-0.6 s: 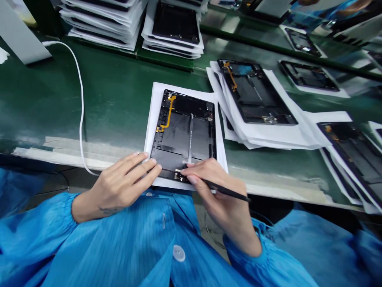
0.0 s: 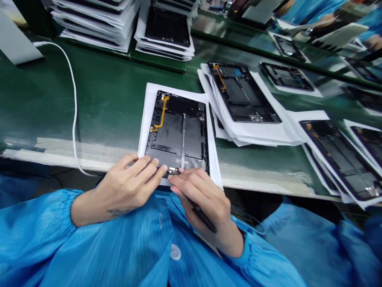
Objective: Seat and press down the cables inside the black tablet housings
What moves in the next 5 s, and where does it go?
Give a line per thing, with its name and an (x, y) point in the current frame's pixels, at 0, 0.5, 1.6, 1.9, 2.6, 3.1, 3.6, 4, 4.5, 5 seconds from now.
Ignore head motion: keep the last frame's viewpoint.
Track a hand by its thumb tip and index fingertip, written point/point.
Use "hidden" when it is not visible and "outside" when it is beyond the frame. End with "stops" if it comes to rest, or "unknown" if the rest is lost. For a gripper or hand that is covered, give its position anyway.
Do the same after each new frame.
black tablet housing on white sheet: (178, 136) (178, 136) outside (174, 12) (166, 21) stops
black tablet housing on white sheet: (242, 92) (242, 92) (242, 92) (242, 92) (242, 92) (243, 96) (222, 98) (178, 136) stops
black tweezers: (197, 210) (172, 195) (176, 171) (193, 178) (255, 135) (259, 132) outside (201, 208) (178, 200) (161, 191)
left hand: (156, 174)/(165, 166) (139, 174)/(144, 178) outside (179, 12)/outside (191, 111)/(204, 110) (241, 109)/(223, 122) (235, 106)/(215, 107) (147, 145)/(149, 131) (152, 157)/(149, 160) (155, 163)/(155, 159)
right hand: (174, 188)/(167, 183) (172, 179)/(163, 180) (181, 158)/(174, 163) (201, 162)/(190, 161) (264, 134)/(250, 133) (272, 129)/(257, 132) (373, 192)/(288, 156) (176, 191)/(173, 188) (164, 182)/(156, 175) (165, 170)/(154, 174)

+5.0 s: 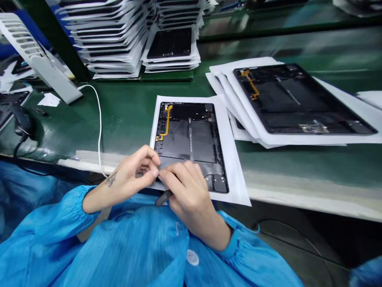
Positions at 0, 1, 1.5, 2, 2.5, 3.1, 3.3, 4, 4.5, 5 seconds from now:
black tweezers: (165, 196) (167, 200) (162, 203) hidden hidden hidden hidden hidden (191, 231) (201, 229)
left hand: (159, 169)/(158, 165) (149, 170)/(152, 172) (140, 177)/(151, 168) (147, 180)/(153, 169) (153, 178)/(159, 158) (153, 177)/(159, 159) (154, 177)/(159, 159) (146, 178)/(151, 156) (142, 178)/(156, 171) (145, 180)/(159, 172)
right hand: (168, 175)/(159, 179) (162, 181)/(156, 172) (163, 181)/(154, 174) (172, 178)/(161, 159) (168, 174)/(156, 170) (161, 176)/(158, 173) (160, 178)/(160, 176) (177, 173)/(161, 160) (164, 206)/(161, 189) (186, 196)/(175, 186)

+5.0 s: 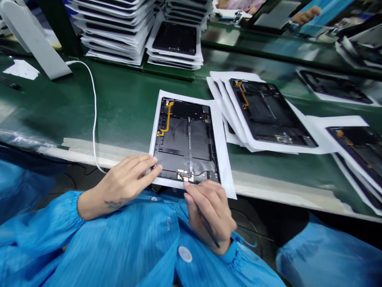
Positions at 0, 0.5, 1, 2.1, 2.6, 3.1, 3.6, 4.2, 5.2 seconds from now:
black tablet housing on white sheet: (186, 140) (186, 140) (186, 140) (186, 140) (186, 140) (186, 140) (186, 140) (186, 140) (188, 3)
black tweezers: (205, 222) (190, 175) (196, 175) (187, 176) (193, 178) (212, 186) (209, 211) (180, 206) (190, 177)
left hand: (147, 175)/(162, 168) (157, 175)/(166, 167) (148, 178)/(160, 171) (144, 175)/(157, 170) (147, 172)/(157, 170) (146, 173)/(157, 171) (166, 176)/(174, 170) (152, 176)/(155, 179) outside
right hand: (186, 191)/(182, 182) (170, 168)/(163, 173) (173, 168)/(166, 172) (167, 169)/(158, 173) (170, 170)/(163, 174) (185, 176)/(179, 177) (183, 188)/(175, 186) (183, 184)/(173, 183) (193, 161)/(185, 161)

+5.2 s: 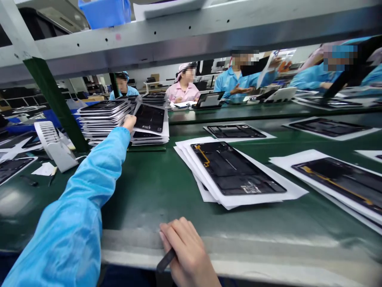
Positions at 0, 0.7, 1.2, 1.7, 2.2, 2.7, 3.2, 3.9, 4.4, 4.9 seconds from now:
black tablet housing on white sheet: (149, 119) (148, 130) stops
black tablet housing on white sheet: (232, 167) (232, 167) (225, 167) (189, 188) (166, 204) stops
black tweezers: (168, 257) (244, 206) (241, 206) outside (177, 270) (153, 277) (150, 266) (146, 280) (141, 283) hidden
left hand: (144, 113)/(140, 112) (162, 173)/(178, 166) (181, 185)/(185, 185) (171, 196)/(172, 194) (131, 235)/(136, 235) (135, 239)/(135, 242) (132, 236)/(133, 235) (128, 237)/(132, 236) (120, 244)/(131, 232) (121, 246)/(132, 234)
right hand: (168, 233)/(160, 234) (254, 201)/(233, 199) (257, 202)/(240, 205) (244, 286)/(195, 239) (154, 253)/(148, 257) (145, 251)/(136, 240) (140, 240)/(137, 251) (140, 247)/(135, 236) (136, 248)/(134, 239) (143, 248)/(138, 213)

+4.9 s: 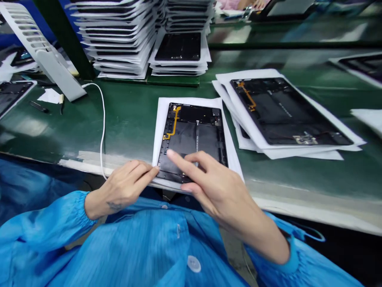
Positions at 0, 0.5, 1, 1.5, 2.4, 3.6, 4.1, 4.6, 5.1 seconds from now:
black tweezers: hidden hidden hidden hidden (221, 202) (192, 221) (211, 189) (187, 178) (211, 187)
left hand: (148, 174)/(159, 167) (160, 175)/(167, 153) (159, 174)/(167, 155) (160, 173)/(168, 155) (147, 170)/(160, 163) (149, 172)/(163, 166) (158, 176)/(172, 168) (158, 176)/(166, 170) (157, 174)/(166, 169)
right hand: (179, 181)/(171, 150) (171, 171)/(161, 168) (167, 176)/(167, 179) (167, 176)/(169, 181) (208, 200)/(178, 181) (178, 190)/(169, 182) (186, 177)/(175, 172) (170, 170)/(162, 175) (189, 176)/(182, 178)

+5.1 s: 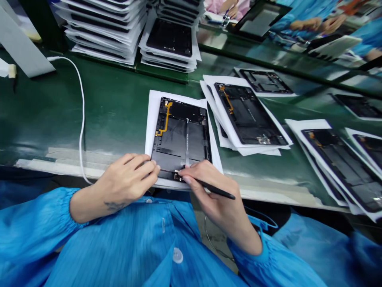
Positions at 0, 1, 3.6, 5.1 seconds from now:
black tablet housing on white sheet: (181, 140) (181, 140) (189, 10) (218, 17)
black tweezers: (207, 185) (207, 187) (179, 188) (258, 145)
left hand: (151, 173)/(159, 168) (161, 174)/(165, 168) outside (190, 124)/(204, 117)
right hand: (185, 175)/(178, 178) (186, 177)/(178, 178) (181, 171)/(173, 175) (268, 141)/(254, 140)

